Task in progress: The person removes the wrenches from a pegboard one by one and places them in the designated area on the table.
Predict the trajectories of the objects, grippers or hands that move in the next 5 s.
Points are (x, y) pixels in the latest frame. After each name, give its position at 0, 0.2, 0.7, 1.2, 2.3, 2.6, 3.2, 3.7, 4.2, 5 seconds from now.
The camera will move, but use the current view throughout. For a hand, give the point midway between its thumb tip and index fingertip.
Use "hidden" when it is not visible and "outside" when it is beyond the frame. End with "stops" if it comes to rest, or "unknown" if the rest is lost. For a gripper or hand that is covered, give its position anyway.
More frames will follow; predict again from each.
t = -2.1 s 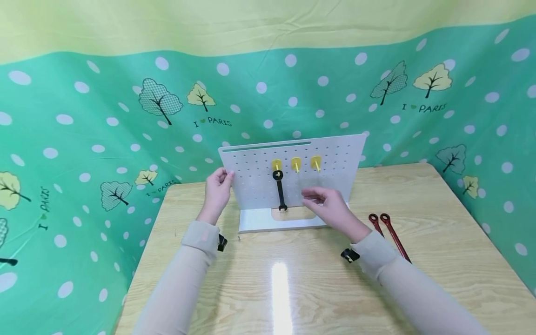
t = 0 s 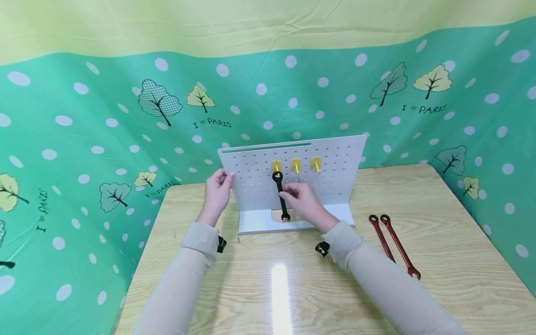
black combination wrench: (281, 196) (282, 197) (283, 201) (284, 203) (284, 203) (286, 204) (296, 209) (310, 214) (329, 216) (357, 223)
right hand: (277, 194) (277, 194) (277, 197) (278, 199) (278, 198) (280, 200) (290, 204) (304, 208) (323, 211) (353, 216)

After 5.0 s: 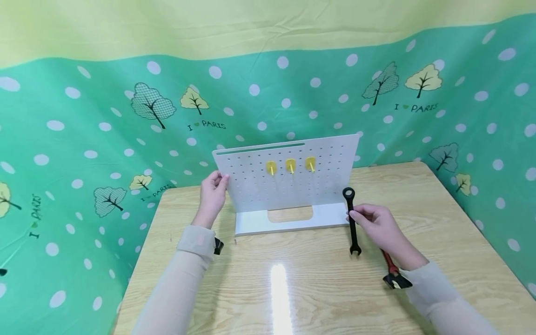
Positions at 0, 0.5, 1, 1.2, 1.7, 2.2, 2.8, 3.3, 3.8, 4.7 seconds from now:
black combination wrench: (352, 221) (364, 225) (391, 233) (402, 235) (413, 240) (411, 241) (414, 241) (415, 244) stops
right hand: (348, 215) (361, 218) (390, 222) (400, 223) (410, 228) (408, 227) (409, 227) (408, 232) (407, 234) (409, 236)

